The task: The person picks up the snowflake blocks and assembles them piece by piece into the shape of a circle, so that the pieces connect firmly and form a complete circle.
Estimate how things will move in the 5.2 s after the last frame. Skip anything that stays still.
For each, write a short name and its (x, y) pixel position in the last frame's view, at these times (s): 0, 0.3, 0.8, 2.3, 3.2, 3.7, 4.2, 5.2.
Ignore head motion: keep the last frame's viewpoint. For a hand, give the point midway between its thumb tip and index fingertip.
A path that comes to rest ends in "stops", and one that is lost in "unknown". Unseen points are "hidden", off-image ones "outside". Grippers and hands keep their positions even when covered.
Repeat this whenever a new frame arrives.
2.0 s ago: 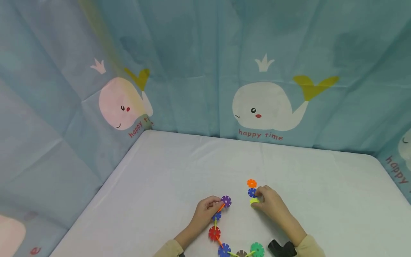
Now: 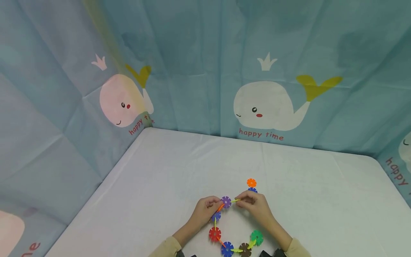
yellow snowflake block: (237, 201) (234, 203) (233, 205) (231, 200) (231, 204) (232, 203) (228, 203) (220, 214)
blue snowflake block: (252, 191) (252, 191) (252, 191) (248, 193) (239, 202) (239, 201) (234, 200) (227, 208)
orange snowflake block: (251, 183) (251, 183) (251, 183) (251, 183) (251, 183) (251, 183) (253, 189) (237, 208)
right hand: (233, 203) (232, 206) (231, 210) (245, 196) (237, 202) (239, 195) (248, 191) (232, 214)

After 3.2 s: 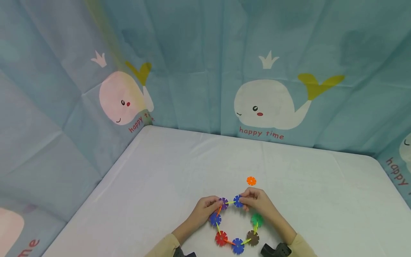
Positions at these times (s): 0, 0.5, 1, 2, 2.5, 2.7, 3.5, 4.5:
yellow snowflake block: (231, 203) (231, 202) (228, 202) (220, 213) (219, 211) stops
blue snowflake block: (239, 201) (238, 200) (234, 199) (226, 207) (225, 206) (225, 206) stops
orange snowflake block: (251, 181) (251, 181) (252, 188) (237, 207) (234, 206) stops
right hand: (236, 201) (238, 194) (248, 190) (232, 212) (229, 212) (228, 212) (240, 210) (235, 207)

